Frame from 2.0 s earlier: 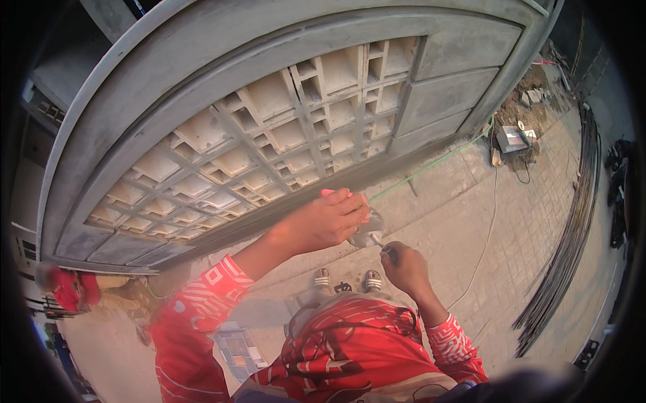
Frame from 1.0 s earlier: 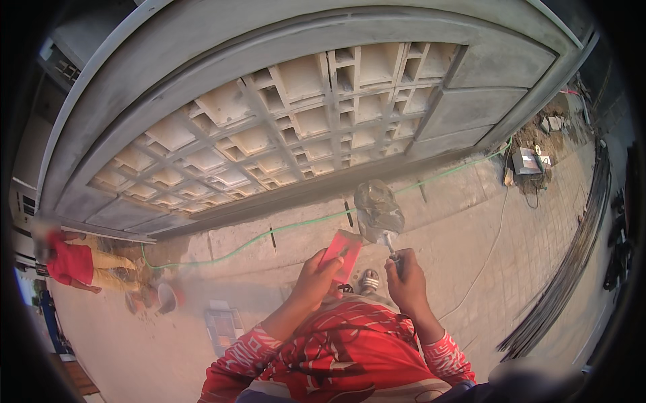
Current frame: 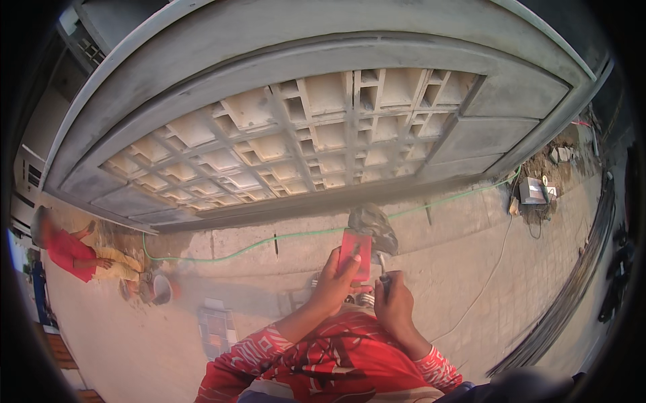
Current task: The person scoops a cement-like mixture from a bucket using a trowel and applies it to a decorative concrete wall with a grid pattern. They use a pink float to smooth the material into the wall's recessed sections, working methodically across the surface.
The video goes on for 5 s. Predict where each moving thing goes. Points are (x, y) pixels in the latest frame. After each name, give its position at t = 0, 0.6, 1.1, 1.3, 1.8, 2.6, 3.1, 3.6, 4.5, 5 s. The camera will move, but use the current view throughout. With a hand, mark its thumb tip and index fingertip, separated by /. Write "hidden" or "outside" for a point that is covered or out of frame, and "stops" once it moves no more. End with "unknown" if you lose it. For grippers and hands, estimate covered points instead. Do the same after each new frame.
pink plastering float: (355, 255) (357, 255) (315, 255) (283, 226) (257, 123) (251, 107) (250, 105) (241, 120) (269, 121) (263, 111)
wooden-handled trowel with mortar: (376, 243) (378, 244) (367, 250) (354, 245) (334, 216) (343, 201) (349, 200) (358, 203) (365, 206) (364, 209)
left hand: (357, 258)/(355, 248) (355, 264)/(351, 243) (302, 266)/(302, 242) (289, 242)/(270, 214) (257, 137)/(257, 126) (249, 117)/(256, 111) (247, 114)/(254, 107) (243, 131)/(243, 114) (255, 116)/(265, 114) (249, 105)/(263, 102)
right hand: (377, 284)/(389, 278) (381, 282)/(389, 279) (383, 281)/(386, 281) (375, 277)/(378, 276) (342, 251)/(345, 253) (346, 238)/(351, 241) (353, 236)/(357, 239) (362, 236)/(366, 239) (375, 239)/(377, 242) (373, 240)/(376, 244)

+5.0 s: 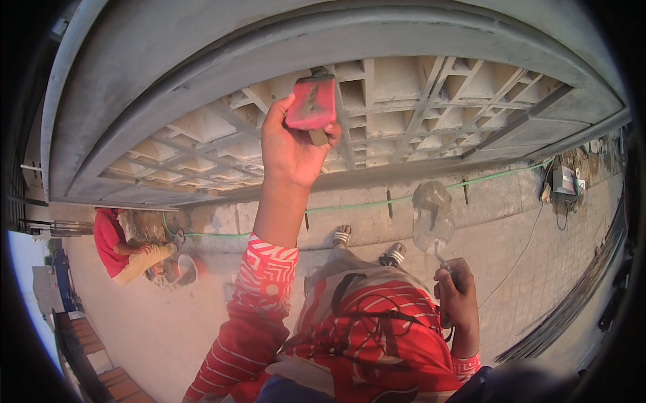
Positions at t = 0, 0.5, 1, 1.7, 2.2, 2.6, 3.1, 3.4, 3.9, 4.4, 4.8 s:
pink plastering float: (312, 104) (310, 96) (297, 87) (302, 122) (290, 88) (290, 84) (281, 100) (309, 111) (363, 237) (340, 272) (348, 292)
wooden-handled trowel with mortar: (434, 230) (432, 232) (437, 233) (439, 237) (436, 238) (435, 236) (436, 236) (436, 235) (415, 222) (376, 250) (345, 245)
left hand: (289, 96)/(309, 89) (286, 85)/(304, 83) (272, 81)/(309, 75) (307, 140)/(302, 112) (295, 113)/(309, 97) (295, 105)/(309, 89) (288, 122)/(301, 102) (304, 135)/(310, 111) (348, 238)/(360, 223) (348, 292)/(335, 279) (356, 313)/(333, 298)
right hand: (442, 270)/(443, 273) (440, 271)/(441, 274) (443, 272)/(443, 274) (444, 273)/(443, 275) (436, 276)/(437, 278) (434, 276)/(436, 276) (436, 275)/(438, 276) (437, 275)/(439, 276) (424, 274)/(429, 270) (402, 289)/(409, 276) (373, 306)/(382, 283)

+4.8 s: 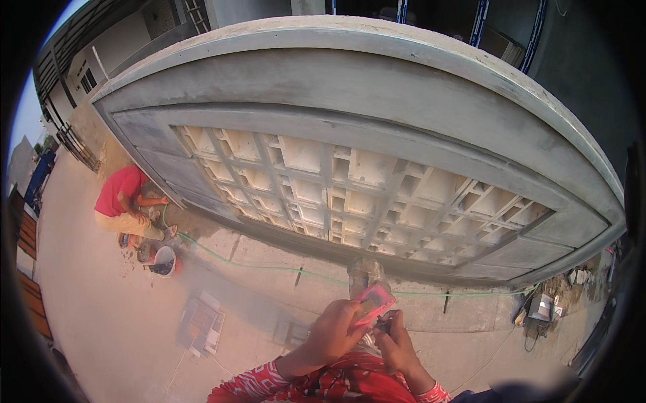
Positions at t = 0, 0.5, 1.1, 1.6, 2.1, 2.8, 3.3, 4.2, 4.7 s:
pink plastering float: (369, 305) (363, 326) (370, 322) (354, 304) (316, 314) (364, 334) (392, 293) (396, 203) (396, 185)
wooden-handled trowel with mortar: (368, 280) (359, 297) (383, 291) (364, 272) (340, 278) (292, 263) (279, 239) (299, 246) (280, 243)
left hand: (366, 327)/(360, 304) (349, 346)/(346, 331) (346, 362)/(334, 349) (362, 345)/(365, 343) (334, 338)/(340, 329) (263, 314)/(274, 308) (245, 294)/(265, 294) (260, 276)/(266, 276) (240, 267)/(241, 270)
right hand: (374, 331)/(384, 318) (353, 339)/(353, 336) (366, 334)/(369, 332) (353, 318)/(354, 314) (319, 328)/(321, 314) (375, 339)/(378, 328) (395, 299)/(396, 293) (400, 214)/(406, 194) (395, 195)/(402, 176)

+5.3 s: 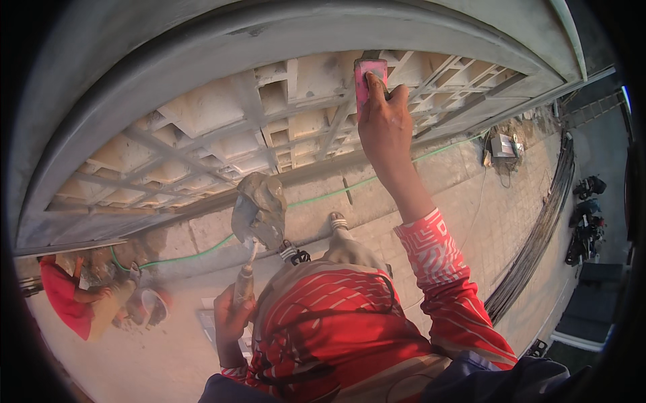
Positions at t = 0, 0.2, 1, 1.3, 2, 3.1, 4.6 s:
pink plastering float: (369, 89) (364, 106) (398, 143) (370, 189) (359, 157) (382, 211) (376, 219)
wooden-handled trowel with mortar: (257, 228) (258, 224) (288, 230) (307, 211) (329, 209) (296, 204) (314, 202)
left hand: (249, 302)/(251, 299) (252, 299)/(254, 296) (282, 306)/(280, 298) (330, 302)/(324, 295) (373, 292)/(368, 291) (315, 297)/(311, 286) (328, 294)/(319, 280)
right hand: (369, 102)/(371, 75) (372, 112)/(375, 87) (400, 154)/(400, 130) (378, 192)/(377, 177) (373, 162)/(369, 153) (397, 208)/(375, 194) (397, 211)/(382, 196)

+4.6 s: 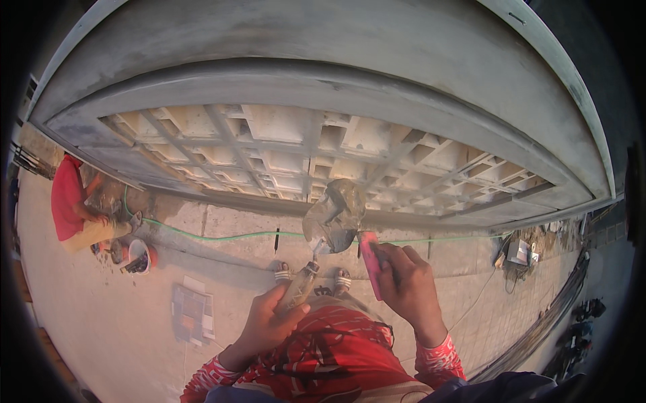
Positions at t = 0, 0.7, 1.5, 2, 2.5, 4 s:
pink plastering float: (371, 264) (372, 257) (357, 259) (378, 262) (354, 262) (427, 171)
wooden-handled trowel with mortar: (329, 232) (327, 229) (324, 232) (313, 225) (320, 232) (304, 237)
left hand: (306, 308)/(305, 295) (308, 306)/(306, 289) (307, 301)/(307, 294) (300, 295)/(301, 288) (308, 305)/(303, 290) (296, 305)/(291, 296)
right hand: (391, 265)/(383, 248) (382, 266)/(379, 245) (369, 261)/(363, 245) (390, 259)/(368, 247) (366, 262)/(361, 247) (424, 181)/(435, 172)

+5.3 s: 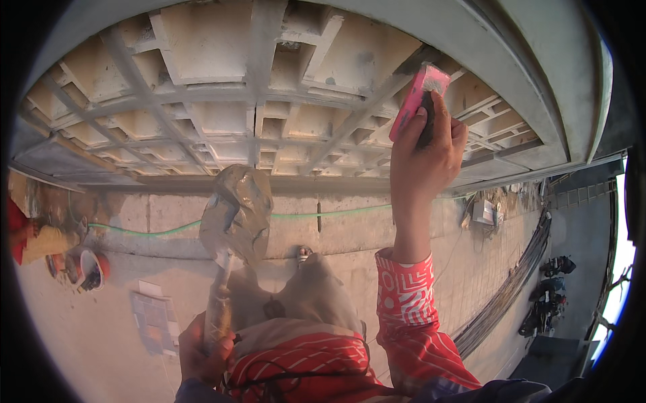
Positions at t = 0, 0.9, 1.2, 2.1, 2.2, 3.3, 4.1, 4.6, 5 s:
pink plastering float: (418, 103) (414, 96) (412, 112) (418, 114) (421, 107) (415, 102) (391, 202) (395, 223) (381, 230)
wooden-handled trowel with mortar: (232, 236) (238, 236) (238, 231) (225, 222) (225, 222) (226, 215) (236, 214) (255, 212) (247, 208)
left hand: (230, 337)/(222, 325) (228, 337)/(224, 327) (231, 339)/(227, 325) (232, 344)/(230, 334) (231, 344)/(229, 334) (231, 343)/(225, 316) (235, 336)/(230, 326) (246, 330)/(244, 308) (244, 325)/(238, 298)
right hand: (421, 113)/(435, 95) (425, 93)/(428, 80) (423, 115)/(427, 96) (415, 125)/(427, 103) (421, 115)/(432, 94) (424, 107)/(429, 89) (405, 201)/(387, 183) (410, 218)/(386, 209) (395, 223)/(371, 210)

